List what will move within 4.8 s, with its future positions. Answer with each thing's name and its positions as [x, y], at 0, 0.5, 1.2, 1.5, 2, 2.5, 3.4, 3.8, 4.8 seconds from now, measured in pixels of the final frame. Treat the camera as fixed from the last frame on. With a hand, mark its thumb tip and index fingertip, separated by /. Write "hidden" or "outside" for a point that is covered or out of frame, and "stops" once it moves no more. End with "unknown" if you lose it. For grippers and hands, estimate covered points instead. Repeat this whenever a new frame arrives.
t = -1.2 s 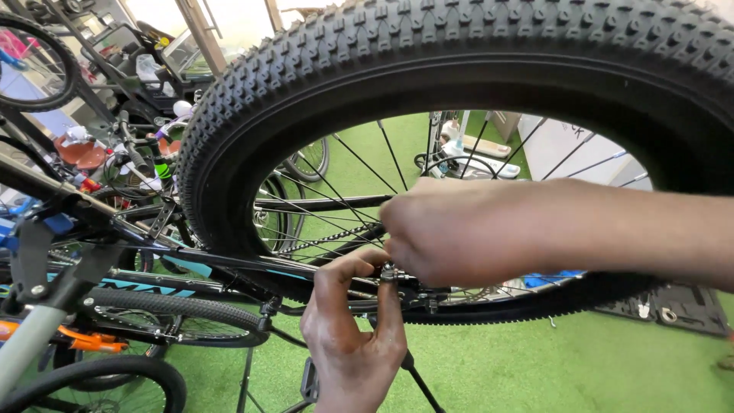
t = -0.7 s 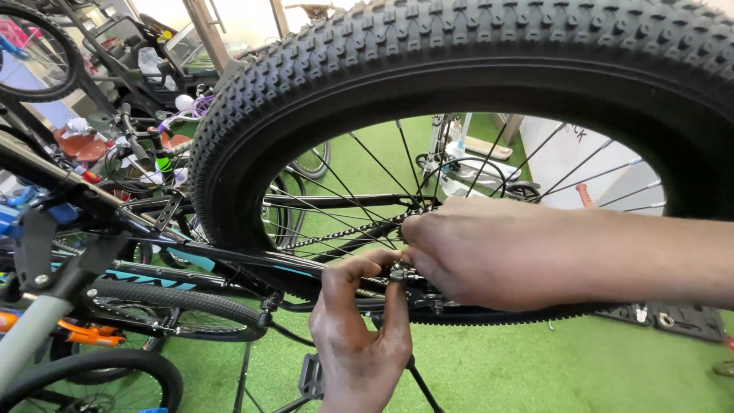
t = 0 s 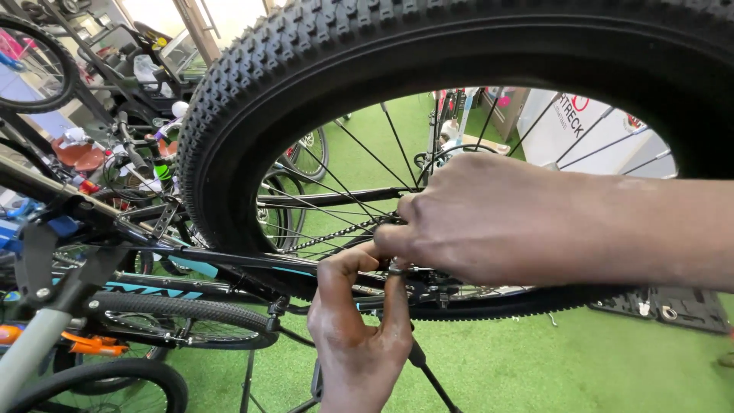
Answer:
black fat-tire bicycle wheel: [436, 204] [436, 204] [436, 204] [436, 204] [436, 204] [436, 204] [436, 204] [436, 204] [429, 188]
silver folding hex multi-tool: hidden [430, 226] [438, 218] [431, 215] [420, 209] hidden hidden [572, 260] outside
left hand: [393, 276]/[372, 263] [398, 273]/[379, 257] [394, 270]/[382, 253] [394, 271]/[381, 255] [396, 265]/[383, 248] [394, 268]/[382, 250] [393, 270]/[373, 250] [424, 285]/[411, 245] [460, 262]/[425, 215]
right hand: [416, 259]/[408, 241] [500, 199]/[476, 208] [435, 228]/[447, 220] [445, 226]/[456, 214] [426, 235]/[480, 204] [434, 226]/[449, 196] [411, 180]/[414, 188] [504, 242]/[522, 222] [705, 217]/outside

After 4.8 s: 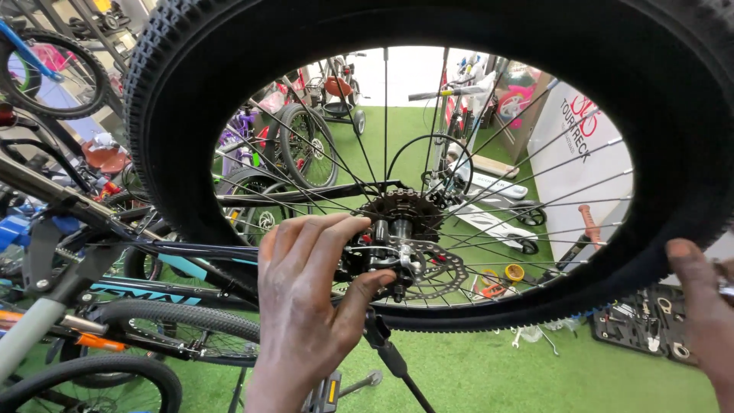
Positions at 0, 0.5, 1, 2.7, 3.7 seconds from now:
black fat-tire bicycle wheel: [411, 204] [409, 205] [405, 210] [372, 224] [300, 258]
silver folding hex multi-tool: [726, 294] [606, 326] [701, 297] hidden hidden
left hand: [391, 269]/[368, 225] [392, 261]/[376, 227] [399, 259]/[382, 238] [408, 265]/[376, 262] [473, 241]/[409, 257]
right hand: [664, 243]/[698, 224] [577, 304]/[587, 299] [650, 251]/[666, 255] [625, 250]/[623, 267] [479, 274]/[475, 283]

